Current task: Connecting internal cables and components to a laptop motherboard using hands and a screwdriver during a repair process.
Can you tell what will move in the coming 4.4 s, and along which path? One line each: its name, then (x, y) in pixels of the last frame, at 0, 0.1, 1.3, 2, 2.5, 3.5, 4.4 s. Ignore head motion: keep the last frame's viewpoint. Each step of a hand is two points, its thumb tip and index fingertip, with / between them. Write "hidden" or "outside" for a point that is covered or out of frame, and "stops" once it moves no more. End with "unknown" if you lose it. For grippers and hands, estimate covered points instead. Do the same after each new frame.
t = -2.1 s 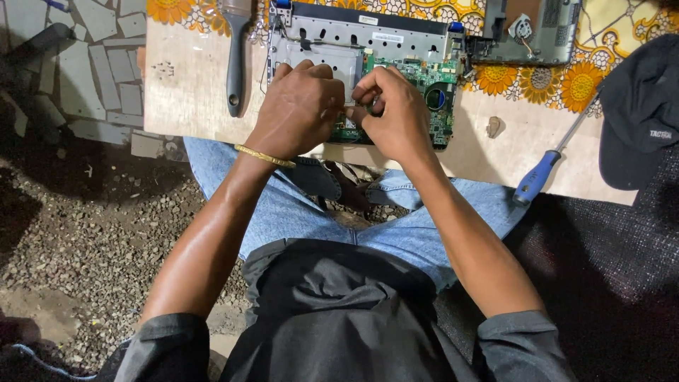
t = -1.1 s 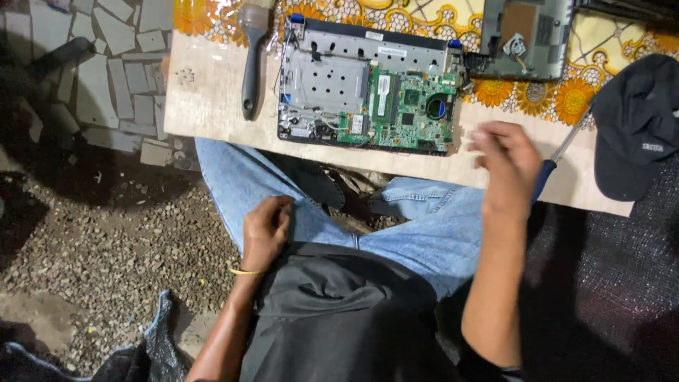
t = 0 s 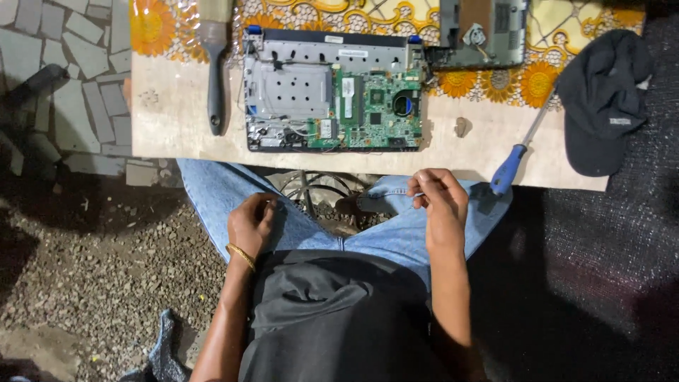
blue-handled screwdriver: (518, 153) (518, 153) (439, 218) (411, 207) (394, 213) (309, 215) (175, 85)
left hand: (277, 205)/(280, 201) (280, 204)/(283, 199) (302, 208)/(301, 203) (405, 244)/(395, 225) (381, 239)/(382, 233) (326, 229)/(321, 206) (179, 129)/(161, 101)
right hand: (404, 189)/(415, 182) (423, 183)/(437, 176) (438, 239)/(431, 231) (439, 147)/(461, 129) (467, 134)/(472, 124) (439, 96)/(444, 89) (406, 89)/(409, 81)

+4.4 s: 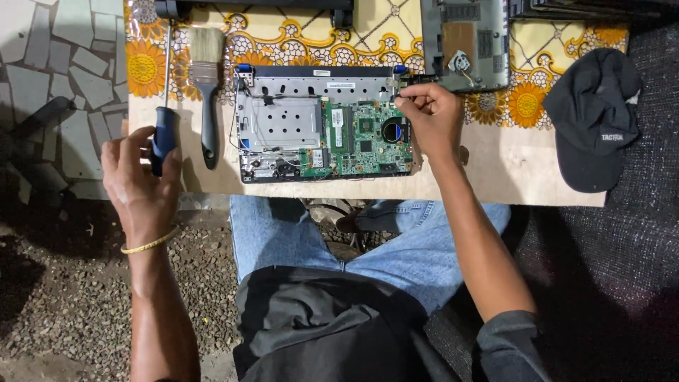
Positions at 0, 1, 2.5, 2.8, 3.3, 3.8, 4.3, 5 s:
blue-handled screwdriver: (165, 115) (182, 111) stops
left hand: (173, 155)/(153, 130) (145, 97)/(138, 93) (381, 100)/(383, 98) (381, 101)/(382, 105) (390, 116)/(391, 109) (393, 113)/(388, 110) (392, 111)/(388, 109) (371, 95)/(381, 97)
right hand: (399, 105)/(401, 96) (403, 99)/(402, 93) (400, 106)/(401, 103) (402, 110)/(400, 104) (399, 111)/(403, 104) (398, 128)/(402, 112) (399, 120)/(402, 111) (404, 125)/(410, 105)

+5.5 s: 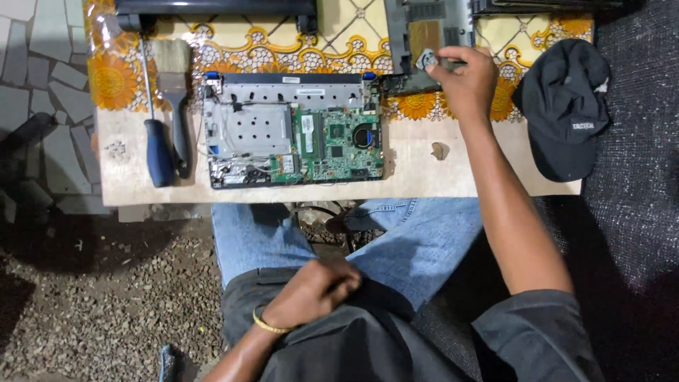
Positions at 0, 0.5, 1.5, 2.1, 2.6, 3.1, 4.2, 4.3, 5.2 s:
small laptop cooling fan: (428, 60) (380, 133) (377, 155) (354, 164) (353, 172) (350, 176) hidden hidden hidden
left hand: (353, 284)/(358, 286) (335, 229)/(344, 228) (365, 181)/(354, 160) (352, 177)/(339, 161) (354, 190)/(353, 167) (343, 170)/(355, 166) (348, 157)/(351, 159) (350, 158)/(351, 159) (353, 150)/(352, 156)
right hand: (428, 69)/(441, 54) (386, 135)/(396, 121) (391, 153)/(387, 139) (373, 172)/(373, 164) (377, 170)/(375, 164) (373, 175)/(370, 168) (360, 164)/(360, 158) (359, 170)/(361, 163) (365, 159)/(367, 155)

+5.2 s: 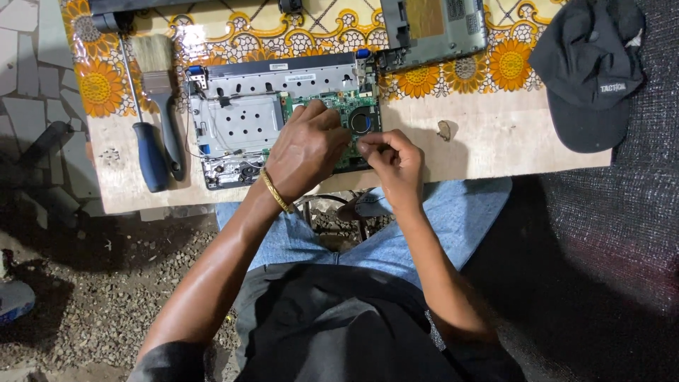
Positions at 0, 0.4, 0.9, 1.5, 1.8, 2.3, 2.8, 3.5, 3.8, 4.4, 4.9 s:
left hand: (344, 138)/(344, 145) (347, 133)/(347, 141) (347, 141)/(347, 149) (348, 140)/(347, 148) (347, 141)/(347, 144) (349, 136)/(346, 142) (353, 134)/(354, 139) (353, 135)/(352, 141) (354, 136)/(351, 140) (355, 135)/(360, 136) (327, 127)/(336, 110)

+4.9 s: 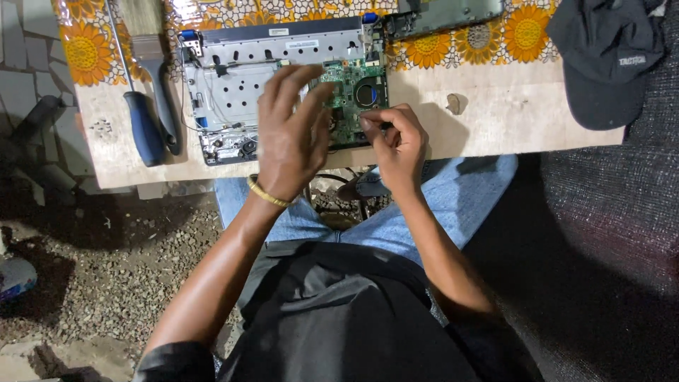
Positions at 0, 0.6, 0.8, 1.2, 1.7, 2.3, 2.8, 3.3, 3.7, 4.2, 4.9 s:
small laptop cooling fan: hidden (344, 88) (361, 89) (363, 91) (364, 91) stops
left hand: (325, 103)/(335, 84) (339, 99)/(347, 73) (361, 95)/(366, 77) (332, 93)/(356, 85) (341, 103)/(348, 88) (342, 101)/(356, 84) (341, 98)/(346, 88) stops
right hand: (363, 123)/(366, 118) (364, 116)/(366, 111) (371, 113)/(380, 94) (374, 94)/(379, 85) (381, 87)/(380, 81) (373, 86)/(381, 81) (383, 83)/(388, 86) (382, 79)/(386, 80) (384, 75)/(385, 83) (385, 77)/(388, 77) (377, 79)/(385, 73)

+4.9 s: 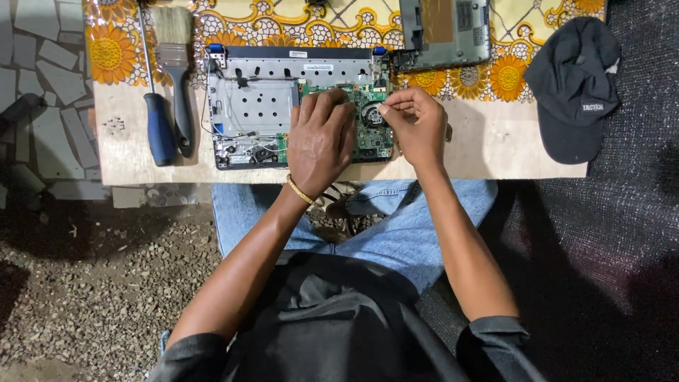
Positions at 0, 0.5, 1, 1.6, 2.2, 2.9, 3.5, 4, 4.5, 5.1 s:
left hand: (350, 116)/(356, 108) (351, 117)/(356, 109) (353, 116)/(355, 109) (352, 118)/(356, 110) (353, 118)/(357, 114) (351, 118)/(354, 115) (353, 117)/(353, 114) (356, 129)/(360, 123) (352, 126)/(356, 121) (350, 125)/(357, 121)
right hand: (381, 107)/(388, 102) (383, 110)/(391, 103) (385, 108)/(388, 111) (387, 109)/(386, 109) (381, 108)/(387, 111) (381, 105)/(380, 100) (378, 110)/(385, 97) (379, 114)/(383, 114) (384, 119)/(385, 112) (371, 122)/(383, 115)

